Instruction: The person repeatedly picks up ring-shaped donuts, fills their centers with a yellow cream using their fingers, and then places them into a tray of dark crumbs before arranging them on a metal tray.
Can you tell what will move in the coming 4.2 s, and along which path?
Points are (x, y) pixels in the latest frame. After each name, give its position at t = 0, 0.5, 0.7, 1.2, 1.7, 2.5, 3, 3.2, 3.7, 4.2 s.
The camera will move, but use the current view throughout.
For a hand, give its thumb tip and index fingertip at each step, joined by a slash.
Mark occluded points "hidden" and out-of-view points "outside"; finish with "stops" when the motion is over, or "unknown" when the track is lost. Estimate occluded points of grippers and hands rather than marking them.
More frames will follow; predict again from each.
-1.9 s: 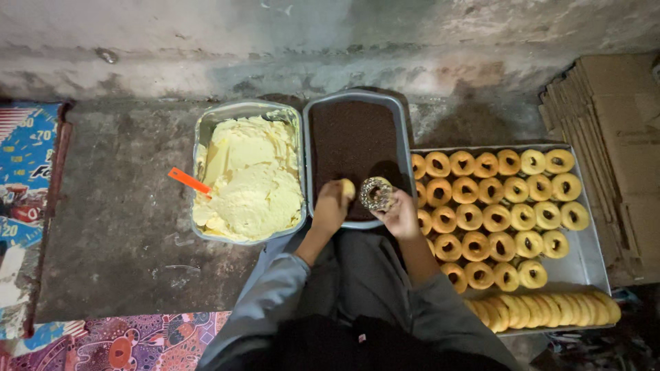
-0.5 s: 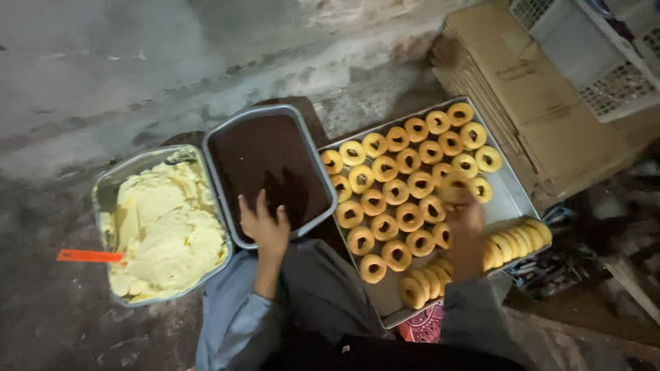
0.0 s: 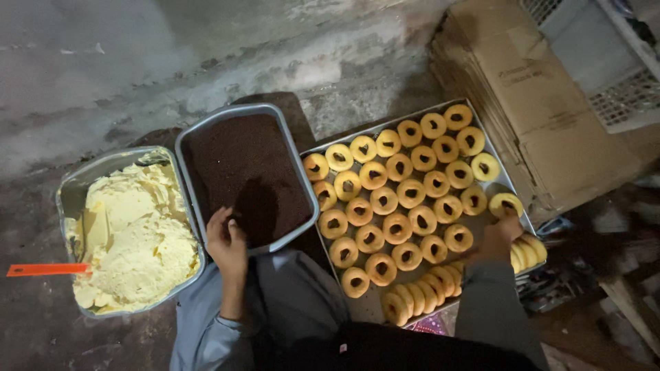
golden ring donut: (505, 206) (494, 192) stops
golden ring donut: (394, 308) (394, 308) (394, 308) (394, 308) (390, 310) (337, 303) (193, 324) (151, 342) (110, 286) (109, 327)
golden ring donut: (405, 302) (405, 302) (405, 302) (405, 302) (402, 306) (338, 317) (176, 349) (163, 343) (132, 339) (131, 326)
left hand: (230, 222)/(229, 212) (228, 235)/(227, 225) (222, 239)/(221, 229) (187, 262)/(184, 251) (187, 288)/(184, 276) (248, 320)/(254, 304) (163, 329)/(184, 303) (141, 335)/(161, 314) (104, 348)/(130, 323) (115, 328)/(130, 307)
right hand: (509, 196)/(511, 198) (495, 185)/(500, 184) (500, 187)/(508, 188) (402, 290)/(430, 278) (381, 314)/(404, 297) (328, 323)/(344, 297) (178, 337)/(176, 316) (154, 359)/(141, 343) (117, 310)/(104, 303) (120, 335)/(108, 333)

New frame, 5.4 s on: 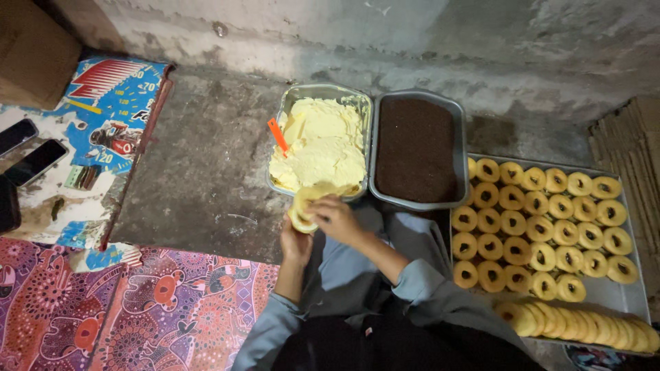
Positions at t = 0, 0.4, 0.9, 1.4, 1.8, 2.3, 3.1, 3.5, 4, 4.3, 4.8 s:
golden ring donut: (309, 201) (331, 184) (348, 199) (434, 185) (432, 181) (411, 172) (500, 318) (476, 317) stops
golden ring donut: (301, 218) (306, 216) (337, 214) (405, 182) (400, 182) (404, 182) (495, 327) hidden hidden hidden hidden
golden ring donut: hidden hidden hidden hidden hidden hidden hidden (516, 323) (518, 326) (476, 281) (356, 233)
golden ring donut: hidden hidden hidden hidden hidden hidden hidden (533, 327) (500, 304) (477, 288) (343, 240)
left hand: (284, 216)/(299, 205) (286, 217)/(301, 207) (325, 209)/(339, 202) (405, 191)/(399, 179) (387, 178)/(396, 174) (389, 178)/(399, 172) (378, 213)/(382, 208) (372, 221)/(377, 218) (372, 223)/(376, 221) (407, 254)/(415, 251) (330, 225)/(349, 215)
right hand: (314, 216)/(310, 209) (326, 197)/(323, 191) (354, 213)/(352, 204) (440, 188)/(439, 182) (439, 190)/(438, 180) (425, 180)/(435, 167) (511, 319)/(510, 308) (480, 316)/(477, 300) (510, 314)/(545, 307) (458, 281)/(480, 269) (361, 230)/(364, 218)

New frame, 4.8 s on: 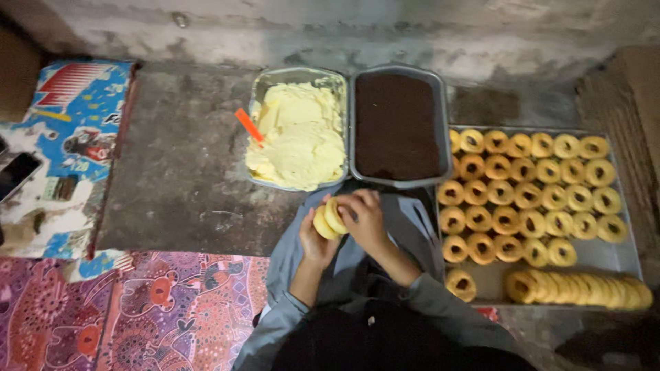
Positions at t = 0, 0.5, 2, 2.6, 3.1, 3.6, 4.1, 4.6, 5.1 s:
golden ring donut: (336, 214) (293, 166) (316, 180) (410, 161) (388, 151) (473, 205) (492, 287) (486, 285) (486, 285)
golden ring donut: (325, 223) (273, 213) (307, 197) (383, 164) (385, 158) (473, 212) hidden hidden hidden
golden ring donut: (520, 286) (520, 286) (520, 286) (520, 286) (520, 286) (520, 286) (520, 286) (523, 286) (502, 256)
golden ring donut: (536, 286) (536, 286) (536, 286) (536, 286) (536, 286) (536, 286) (536, 286) (522, 276) (506, 264)
left hand: (311, 209)/(329, 197) (252, 210)/(273, 200) (293, 194)/(306, 185) (384, 166)/(382, 159) (376, 157)/(385, 152) (393, 155)/(367, 139) (404, 166)/(387, 150) (399, 170)/(386, 156) (431, 207)/(435, 207)
right hand: (341, 211)/(343, 199) (291, 182)/(285, 172) (325, 193)/(321, 183) (423, 161)/(421, 154) (397, 161)/(400, 148) (473, 217)/(476, 207) (498, 281)/(500, 273) (527, 284)/(544, 281) (498, 252)/(516, 248)

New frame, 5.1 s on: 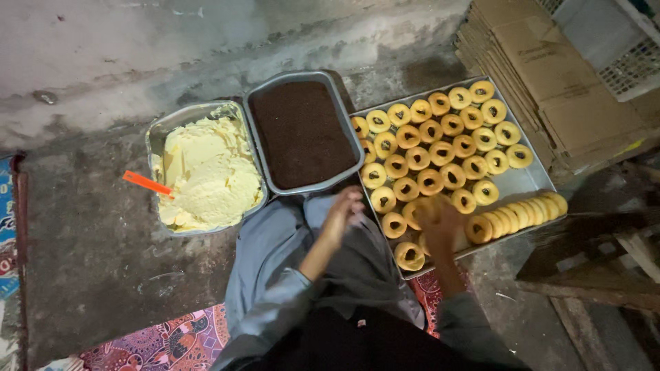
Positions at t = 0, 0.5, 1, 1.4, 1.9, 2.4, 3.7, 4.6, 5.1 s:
golden ring donut: (426, 212) (297, 221) (204, 208) (201, 235) (198, 226) (202, 224) (325, 165) (341, 165) (464, 222)
golden ring donut: (431, 217) (289, 232) (203, 254) (202, 250) (205, 251) (201, 247) (294, 176) (338, 172) (464, 227)
left hand: (346, 195)/(353, 192) (267, 223)/(281, 209) (179, 259)/(191, 246) (181, 257)/(195, 238) (184, 256)/(195, 238) (187, 257)/(191, 239) (292, 175)/(288, 174) (301, 168)/(282, 161) (299, 169)/(273, 159)
right hand: (418, 211)/(431, 201) (296, 219)/(298, 210) (207, 224)/(197, 216) (207, 243)/(195, 239) (202, 238)/(191, 232) (205, 237)/(195, 229) (331, 160)/(327, 156) (349, 166)/(349, 163) (465, 216)/(470, 208)

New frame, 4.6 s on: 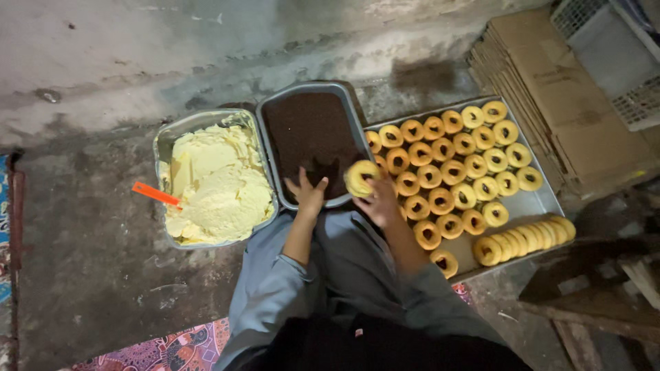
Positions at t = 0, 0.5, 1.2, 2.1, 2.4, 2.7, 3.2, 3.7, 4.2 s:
golden ring donut: (362, 178) (484, 245) (466, 250) stops
golden ring donut: (360, 185) (485, 251) hidden hidden hidden hidden hidden hidden hidden
golden ring donut: (487, 250) (491, 247) (496, 244) (380, 230) (309, 238) (239, 252) (205, 239) (202, 240) (207, 231)
golden ring donut: (501, 246) (504, 244) (508, 240) (380, 239) (312, 253) (246, 267) (210, 271) (209, 261) (209, 261)
left hand: (324, 179)/(304, 171) (321, 181)/(295, 169) (318, 191)/(297, 179) (361, 224)/(368, 213) (294, 238)/(300, 227) (230, 260)/(242, 245) (189, 268)/(204, 260) (188, 263)/(202, 246) (186, 270)/(200, 249)
right hand: (373, 181)/(372, 177) (487, 240)/(492, 231) (475, 246)/(488, 238) (377, 240)/(389, 224) (307, 239)/(312, 224) (255, 267)/(241, 260) (216, 253)/(200, 242) (206, 255)/(195, 247) (212, 248)/(201, 238)

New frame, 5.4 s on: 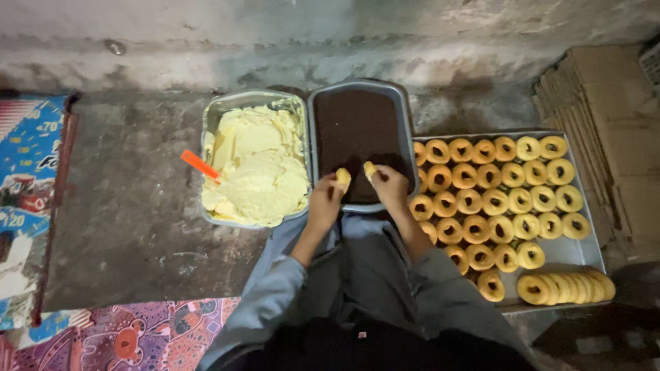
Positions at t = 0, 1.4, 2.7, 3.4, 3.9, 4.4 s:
golden ring donut: (371, 172) (562, 241) (552, 246) stops
golden ring donut: (342, 180) (572, 247) hidden hidden hidden hidden
golden ring donut: (532, 289) (532, 289) (528, 282) (355, 242) (260, 221) (238, 222)
golden ring donut: (549, 289) hidden (546, 284) (336, 242) (248, 241) (233, 237)
left hand: (341, 187)/(340, 184) (378, 182)/(370, 167) (346, 194)/(341, 184) (321, 233)/(340, 219) (230, 243)/(235, 233) (212, 240)/(227, 224)
right hand: (376, 175)/(376, 169) (576, 239)/(578, 235) (536, 281)/(566, 281) (361, 235)/(362, 228) (258, 230)/(257, 215) (236, 243)/(224, 235)

